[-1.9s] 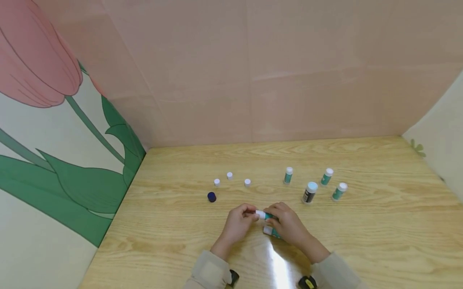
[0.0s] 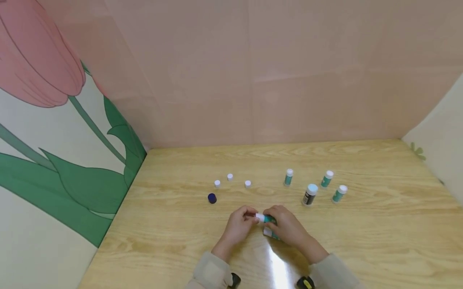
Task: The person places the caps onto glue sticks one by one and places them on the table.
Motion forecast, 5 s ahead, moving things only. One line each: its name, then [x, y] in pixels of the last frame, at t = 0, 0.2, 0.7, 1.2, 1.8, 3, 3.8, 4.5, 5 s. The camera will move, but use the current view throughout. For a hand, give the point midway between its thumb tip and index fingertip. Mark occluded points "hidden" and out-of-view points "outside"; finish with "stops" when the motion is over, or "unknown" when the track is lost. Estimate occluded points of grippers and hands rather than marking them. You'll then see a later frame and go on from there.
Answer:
left hand: [270, 216] [269, 214] [267, 212] [265, 213] [262, 213] [244, 209] [237, 207] [233, 204] [230, 203]
right hand: [276, 219] [277, 219] [278, 219] [283, 220] [286, 223] [298, 216] [311, 213] [318, 211] [322, 207]

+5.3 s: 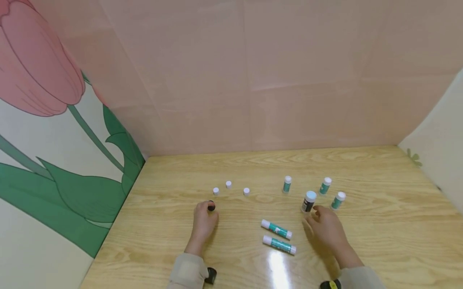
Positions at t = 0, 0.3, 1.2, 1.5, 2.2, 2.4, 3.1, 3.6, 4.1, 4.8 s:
dark blue cap: [211, 206] [211, 206] [212, 206] [213, 206] [214, 210] [214, 210] [216, 209] [220, 210] [224, 210] [229, 210]
dark blue glue stick: [308, 202] [308, 202] [309, 202] [308, 203] [306, 206] [306, 206] [301, 206] [299, 207] [299, 208] [296, 211]
left hand: [228, 208] [227, 206] [227, 205] [228, 203] [228, 209] [228, 209] [230, 207] [233, 208] [237, 207] [241, 207]
right hand: [321, 212] [321, 208] [317, 203] [317, 203] [315, 207] [315, 208] [312, 207] [310, 209] [309, 209] [307, 212]

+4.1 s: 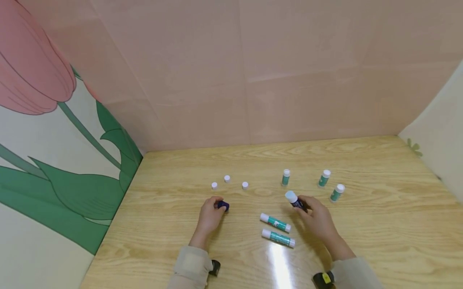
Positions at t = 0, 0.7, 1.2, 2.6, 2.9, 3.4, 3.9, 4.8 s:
dark blue cap: [223, 206] [228, 205] [231, 206] [239, 211] [240, 211] [241, 212] [242, 212] [246, 214]
dark blue glue stick: [298, 202] [295, 205] [293, 207] [287, 213] [285, 214] [284, 215] [283, 217] [279, 219]
left hand: [236, 202] [240, 202] [243, 203] [250, 207] [251, 207] [253, 208] [254, 209] [257, 210]
right hand: [308, 203] [306, 206] [304, 207] [296, 212] [295, 214] [294, 215] [292, 217] [288, 220]

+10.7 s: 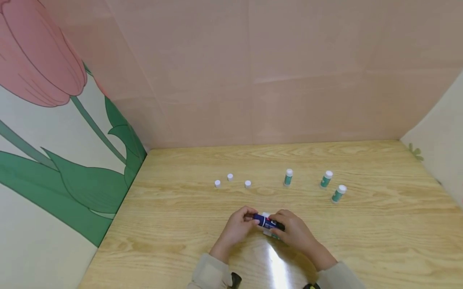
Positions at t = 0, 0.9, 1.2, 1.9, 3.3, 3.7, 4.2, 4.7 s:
dark blue cap: [259, 219] [259, 217] [258, 215] [267, 210] [290, 210] [293, 211] stops
dark blue glue stick: [273, 224] [272, 221] [271, 220] [280, 218] [301, 219] [304, 220] stops
left hand: [270, 216] [270, 214] [269, 212] [268, 212] [267, 214] [267, 214] [263, 210] [260, 206]
right hand: [281, 224] [282, 221] [280, 221] [288, 218] [312, 219] [315, 220] [317, 222] [318, 223]

